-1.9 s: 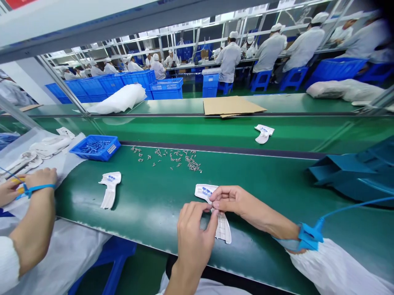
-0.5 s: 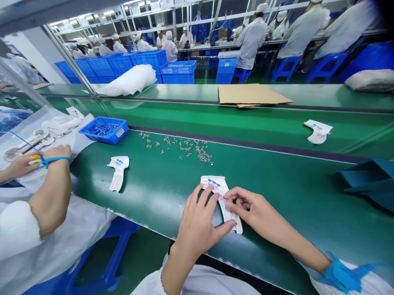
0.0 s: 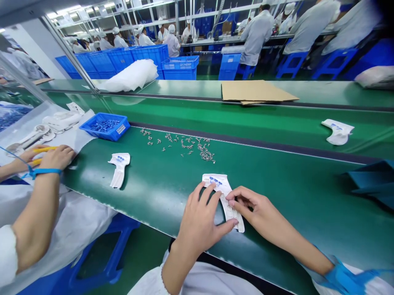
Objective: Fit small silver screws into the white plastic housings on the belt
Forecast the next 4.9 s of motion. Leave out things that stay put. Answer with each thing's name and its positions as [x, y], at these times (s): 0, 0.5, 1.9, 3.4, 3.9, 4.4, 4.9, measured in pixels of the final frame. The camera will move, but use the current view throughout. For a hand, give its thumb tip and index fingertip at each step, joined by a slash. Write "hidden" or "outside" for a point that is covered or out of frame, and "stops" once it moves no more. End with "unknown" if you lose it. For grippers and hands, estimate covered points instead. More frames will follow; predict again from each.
left hand: [235, 223]/[223, 194] [236, 224]/[223, 195] [232, 223]/[221, 195] [223, 212]/[226, 211] [238, 232]/[226, 196] stops
right hand: [230, 200]/[227, 203] [228, 202]/[226, 204] [217, 160]/[214, 161] [226, 207]/[226, 211] [230, 201]/[232, 207] [227, 202]/[233, 198] [227, 199]/[219, 198]

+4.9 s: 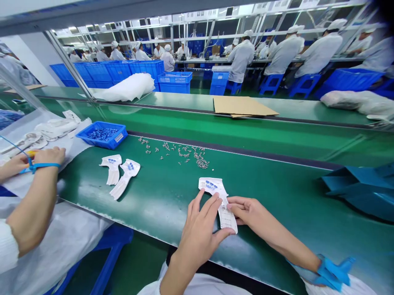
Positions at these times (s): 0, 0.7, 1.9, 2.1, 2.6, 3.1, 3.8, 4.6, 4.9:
white plastic housing with blue buttons: [220, 202] [217, 196] [286, 143] stops
white plastic housing with blue buttons: [126, 178] [126, 178] [190, 191] [203, 193] [210, 197] stops
right hand: [224, 203]/[216, 204] [223, 201]/[214, 198] [217, 163]/[215, 164] [229, 172]/[225, 172] [236, 181]/[229, 182] [229, 178]/[227, 180] [211, 202]/[214, 211] [212, 203]/[212, 204] [212, 203]/[215, 208]

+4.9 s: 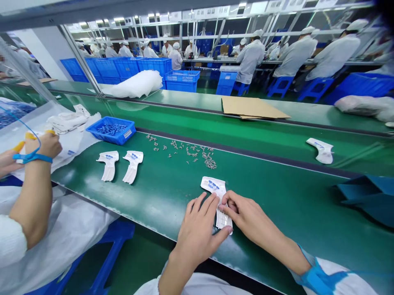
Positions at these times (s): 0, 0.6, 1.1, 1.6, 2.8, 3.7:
left hand: [230, 230]/[222, 199] [230, 229]/[220, 199] [225, 229]/[221, 203] [214, 218]/[219, 216] [227, 229]/[224, 210] [224, 228]/[224, 205]
right hand: [222, 203]/[225, 209] [206, 164]/[203, 163] [199, 172]/[194, 170] [216, 209]/[213, 200] [224, 208]/[224, 202] [221, 208]/[218, 204]

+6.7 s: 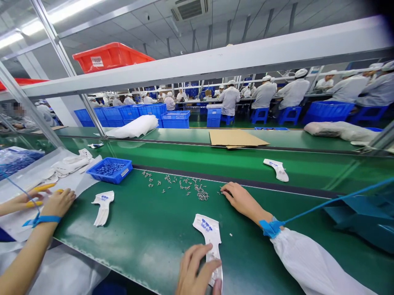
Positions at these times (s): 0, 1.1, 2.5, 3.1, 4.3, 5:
left hand: [205, 265]/[216, 256] [228, 199]/[229, 202] [237, 201]/[240, 199] [240, 196]/[238, 207] [235, 189]/[236, 204] [239, 194]/[238, 204]
right hand: [226, 192]/[222, 194] [233, 200]/[232, 203] [241, 198]/[241, 201] [243, 198]/[243, 200] [243, 201]/[240, 201] [244, 201]/[239, 201]

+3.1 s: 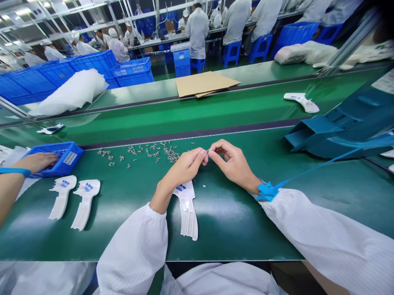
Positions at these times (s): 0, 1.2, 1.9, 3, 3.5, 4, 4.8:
left hand: [206, 152]/[206, 163] [201, 146]/[204, 161] [205, 150]/[205, 161] [206, 149]/[204, 163] [200, 158]/[201, 158] [188, 203]/[193, 201] [198, 238]/[183, 208]
right hand: [210, 153]/[210, 155] [210, 156]/[207, 157] [211, 156]/[206, 157] [213, 156]/[208, 158] [213, 157]/[211, 158] [190, 199]/[195, 201] [190, 214]/[194, 218]

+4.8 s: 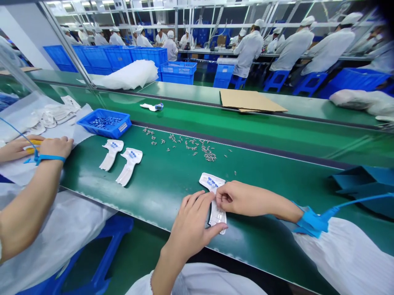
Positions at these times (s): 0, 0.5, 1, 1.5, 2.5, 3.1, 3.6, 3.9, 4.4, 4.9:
white plastic housing with blue buttons: [215, 197] [215, 198] [216, 198] [217, 196] [217, 197] [218, 196] [225, 196] [256, 136] [327, 116] [327, 116]
white plastic housing with blue buttons: [129, 165] [129, 165] [129, 165] [129, 165] [129, 165] [129, 165] [129, 165] [129, 165] [168, 178] [229, 199]
left hand: [226, 229]/[218, 198] [226, 229]/[218, 198] [223, 224]/[217, 196] [217, 211]/[221, 208] [220, 219]/[219, 204] [221, 219]/[219, 205] [217, 220]/[222, 203] [153, 180]/[147, 168] unknown
right hand: [223, 206]/[227, 211] [220, 205]/[224, 202] [239, 176]/[232, 175] [225, 207]/[226, 210] [223, 204]/[222, 210] [224, 205]/[225, 204] [219, 206]/[219, 191] [244, 144]/[241, 143] [233, 152]/[228, 148] [239, 190]/[234, 190]

